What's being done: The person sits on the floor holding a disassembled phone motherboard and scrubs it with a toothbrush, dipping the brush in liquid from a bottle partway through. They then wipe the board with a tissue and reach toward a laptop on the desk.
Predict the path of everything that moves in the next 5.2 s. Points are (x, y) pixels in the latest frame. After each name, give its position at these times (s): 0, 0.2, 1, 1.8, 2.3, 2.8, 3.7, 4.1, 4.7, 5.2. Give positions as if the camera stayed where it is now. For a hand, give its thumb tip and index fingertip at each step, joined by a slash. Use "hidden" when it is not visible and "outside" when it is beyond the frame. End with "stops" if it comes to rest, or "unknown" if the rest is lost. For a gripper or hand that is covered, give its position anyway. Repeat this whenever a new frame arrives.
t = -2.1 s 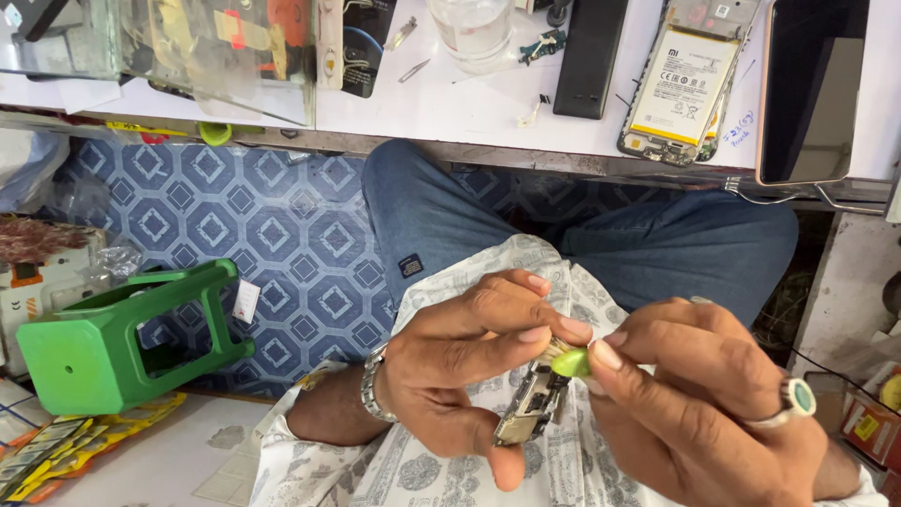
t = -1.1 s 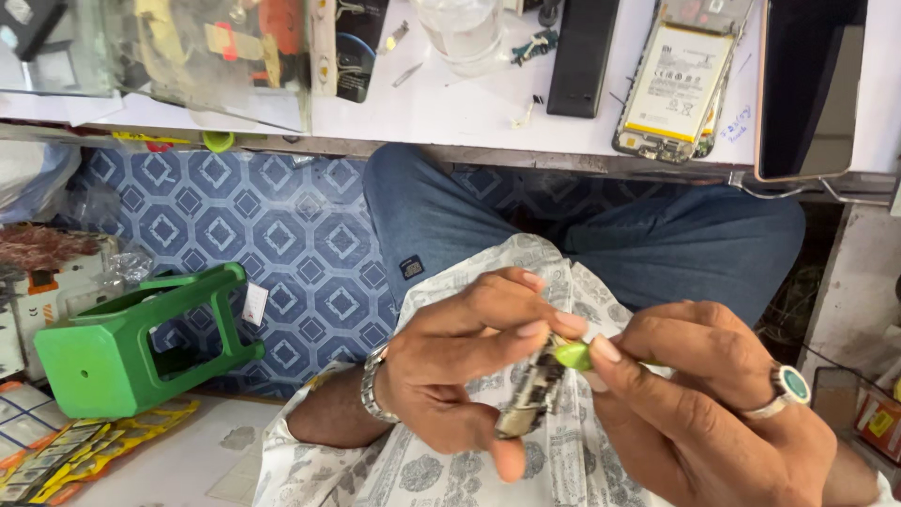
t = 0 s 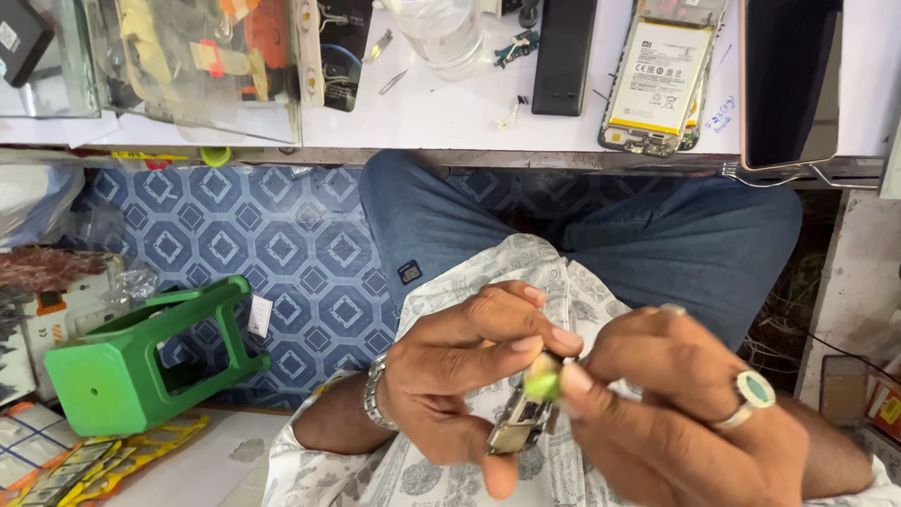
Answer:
phone motherboard: (522, 413) (523, 410) (521, 398) (524, 408) (531, 414) (530, 405) (526, 406) (478, 361) (436, 322) (414, 321)
green toothbrush: (546, 383) (556, 373) (549, 391) (583, 394) (563, 380) (554, 395) (684, 326) (629, 281) outside outside
left hand: outside/(531, 347) outside/(532, 344) (488, 500)/(529, 338) outside/(529, 343) outside/(536, 350) outside/(537, 343) (488, 504)/(525, 345) (474, 485)/(536, 464) (400, 391)/(433, 264) (384, 361)/(403, 264)
right hand: (568, 418)/(593, 387) (546, 379)/(567, 348) (526, 391)/(560, 347) (577, 402)/(606, 372) (563, 398)/(597, 372) (551, 395)/(578, 365) (667, 318)/(697, 282) (668, 276)/(660, 260) outside outside

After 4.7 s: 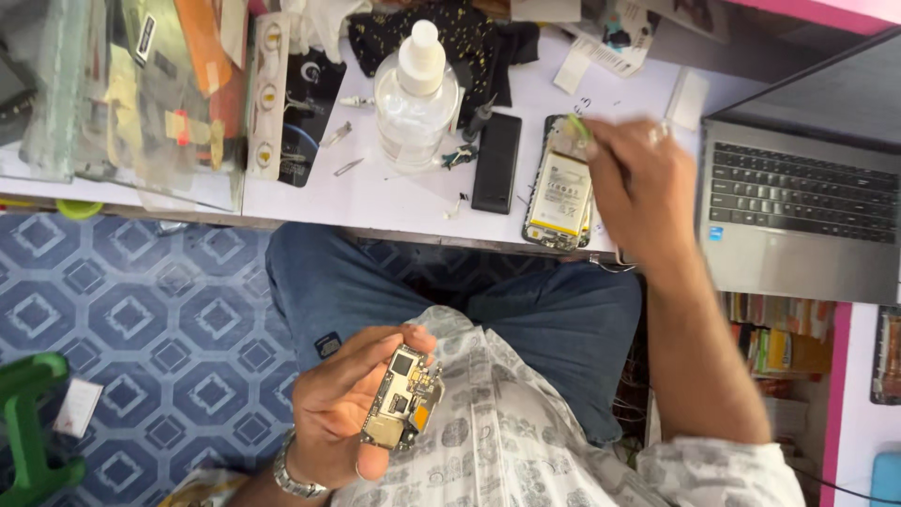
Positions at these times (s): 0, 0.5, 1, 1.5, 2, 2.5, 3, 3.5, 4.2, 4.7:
phone motherboard: (403, 399) (367, 399) (480, 382) (501, 397) (531, 416) (536, 393) (524, 396) (516, 384) (496, 382) (438, 390)
green toothbrush: (579, 131) (613, 82) stops
left hand: (369, 476)/(395, 340) (337, 446)/(352, 341) (470, 468)/(448, 311) (503, 500)/(433, 371) (491, 460)/(459, 417) (509, 457)/(469, 425) (499, 475)/(455, 395) (485, 443)/(451, 395) (514, 461)/(471, 352) (451, 472)/(406, 341)
right hand: (596, 150)/(588, 127) (607, 142)/(604, 138) (524, 451)/(489, 410) (536, 439)/(516, 421) (589, 442)/(557, 422) (587, 413)/(564, 402) (570, 406)/(554, 402) (560, 414)/(539, 403) (505, 423)/(479, 400) (505, 311)/(476, 331)

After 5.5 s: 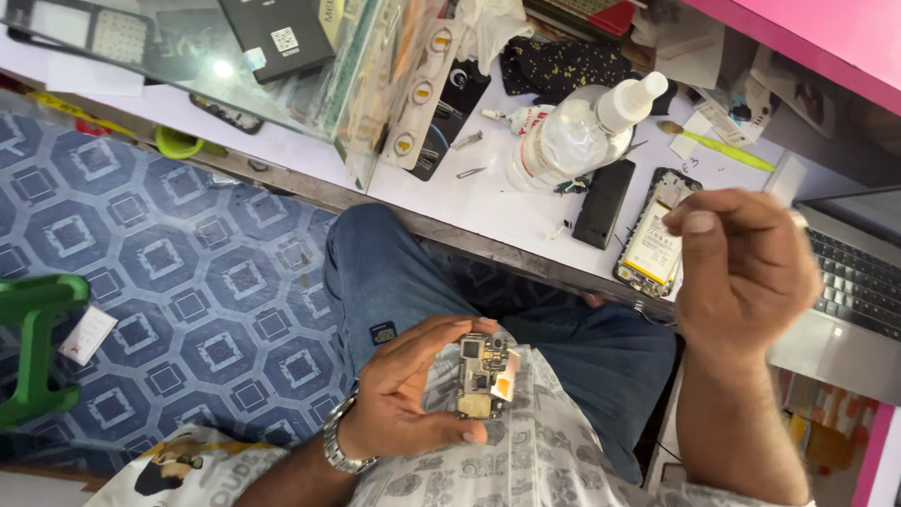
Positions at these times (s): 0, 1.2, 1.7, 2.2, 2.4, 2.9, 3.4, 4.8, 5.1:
phone motherboard: (486, 376) (472, 389) (506, 394) (544, 389) (561, 399) (508, 392) (476, 389) (605, 344) (639, 367)
large crumpled white tissue: (490, 27) (497, 11) (693, 92) (725, 311) (688, 318) (684, 94) (499, 18) stops
left hand: (479, 446)/(468, 326) (473, 456)/(454, 342) (498, 457)/(490, 343) (530, 449)/(533, 340) (544, 461)/(551, 347) (503, 455)/(497, 343) (478, 449)/(464, 338) unknown
right hand: (706, 213)/(702, 221) (537, 32)/(520, 3) (719, 104)/(733, 86) (743, 331)/(739, 288) (710, 335)/(730, 305) (742, 101)/(704, 111) (674, 45)/(652, 49) (613, 358)/(598, 355) (644, 372)/(630, 366)

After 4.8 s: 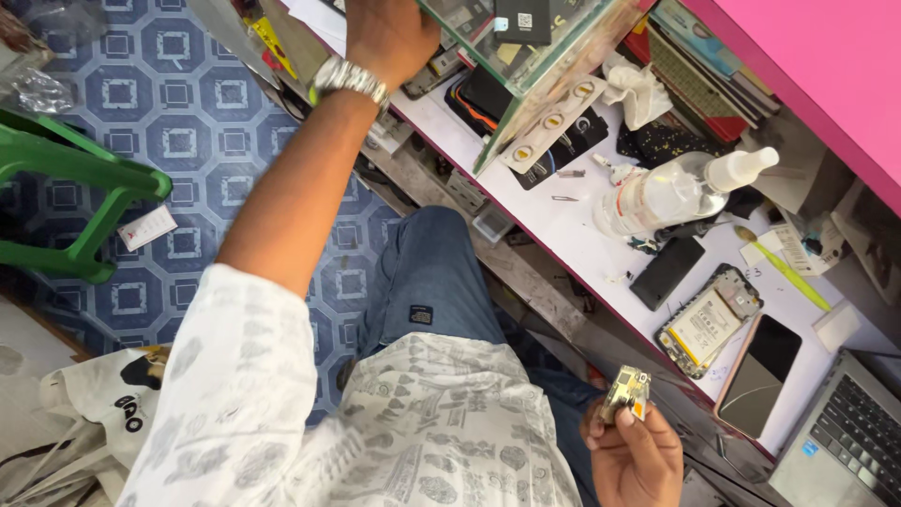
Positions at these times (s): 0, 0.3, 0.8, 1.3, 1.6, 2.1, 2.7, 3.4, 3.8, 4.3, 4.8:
phone motherboard: (626, 394) (651, 431) (641, 414) (632, 409) (615, 393) (586, 409) (580, 388) (588, 427) (591, 431) (590, 423) (582, 428)
small folded white wipe: hidden hidden hidden (385, 25) (477, 285) (634, 398) (598, 346) (608, 388) (618, 398) (636, 410) (633, 417)
right hand: (630, 411)/(617, 401) (653, 439)/(643, 427) (647, 426)/(633, 418) (634, 424)/(623, 413) (612, 412)/(604, 398) (579, 432)/(573, 421) (572, 412)/(568, 398) (616, 405)/(611, 396) (629, 406)/(621, 396) (648, 419)/(650, 415) (652, 425)/(655, 407)

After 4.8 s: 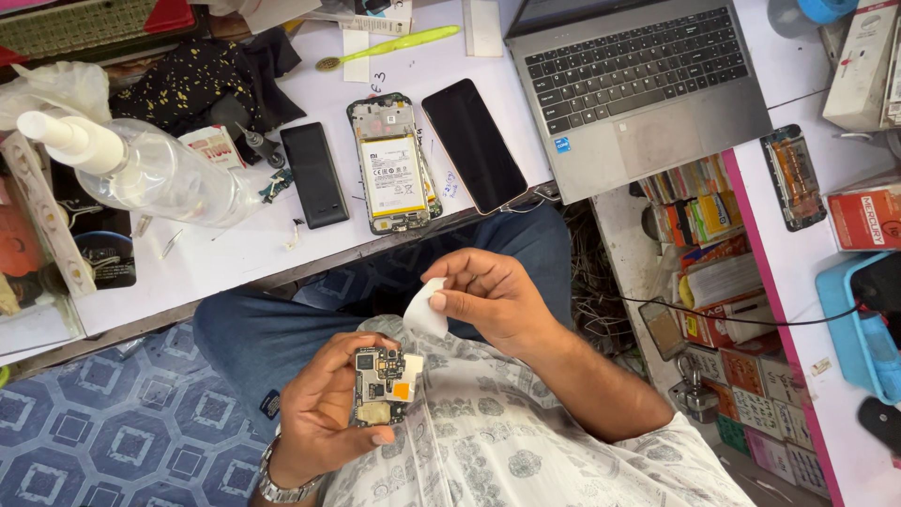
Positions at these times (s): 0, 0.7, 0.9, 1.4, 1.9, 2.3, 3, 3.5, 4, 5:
phone motherboard: (384, 386) (401, 388) (397, 388) (386, 389) (376, 391) (371, 381) (364, 411) (355, 480) (360, 498) (376, 504)
small folded white wipe: (425, 310) (419, 329) (412, 330) (428, 317) (425, 323) (429, 316) (451, 341) (383, 405) (391, 415) (395, 417)
left hand: (391, 435)/(373, 336) (404, 436)/(391, 340) (398, 435)/(388, 339) (385, 436)/(376, 337) (368, 440)/(371, 336) (351, 427)/(376, 331) (347, 474)/(366, 348) outside/(360, 404) outside/(365, 423) outside/(387, 435)
right hand: (442, 296)/(432, 281) (423, 318)/(410, 315) (417, 332)/(408, 317) (427, 328)/(421, 323) (422, 338)/(406, 319) (430, 325)/(417, 319) (455, 343)/(448, 336) (398, 444)/(365, 434) (403, 453)/(369, 452) (409, 472)/(381, 457)

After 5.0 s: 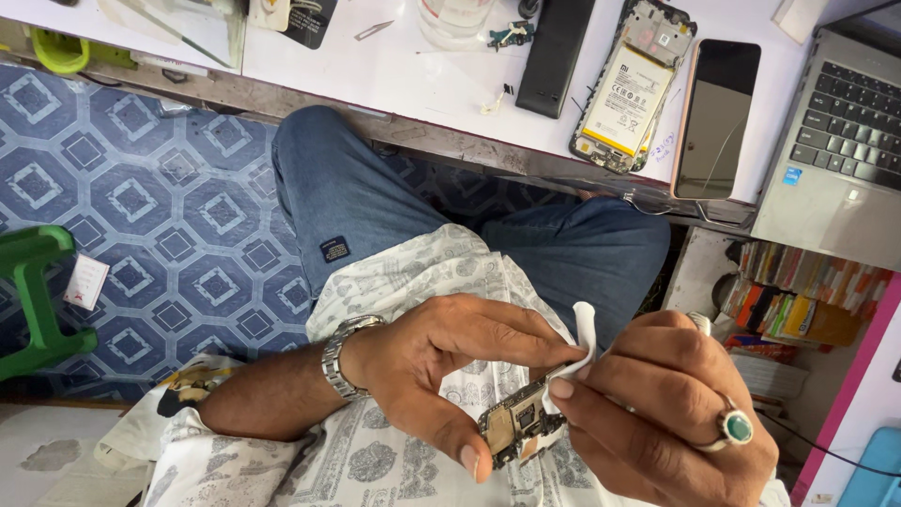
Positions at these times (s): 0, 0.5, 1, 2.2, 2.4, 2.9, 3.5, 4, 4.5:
phone motherboard: (524, 422) (519, 408) (518, 410) (533, 403) (535, 405) (531, 400) (529, 400) (532, 401) (533, 385)
small folded white wipe: (576, 352) (601, 358) (589, 364) (581, 346) (583, 348) (580, 348) (581, 343) (586, 341) (591, 352)
left hand: (468, 476)/(560, 364) (456, 463)/(556, 353) (450, 457)/(558, 349) (485, 460)/(564, 351) (482, 464)/(565, 356) (482, 457)/(562, 347) (480, 462)/(561, 343) (479, 468)/(563, 345) (483, 455)/(562, 325)
right hand: (547, 407)/(566, 386) (603, 369)/(622, 361) (604, 404)/(624, 380) (574, 367)/(577, 351) (580, 370)/(582, 353) (571, 374)/(575, 354) (581, 373)/(586, 361) (588, 380)/(587, 363) (601, 383)/(619, 375)

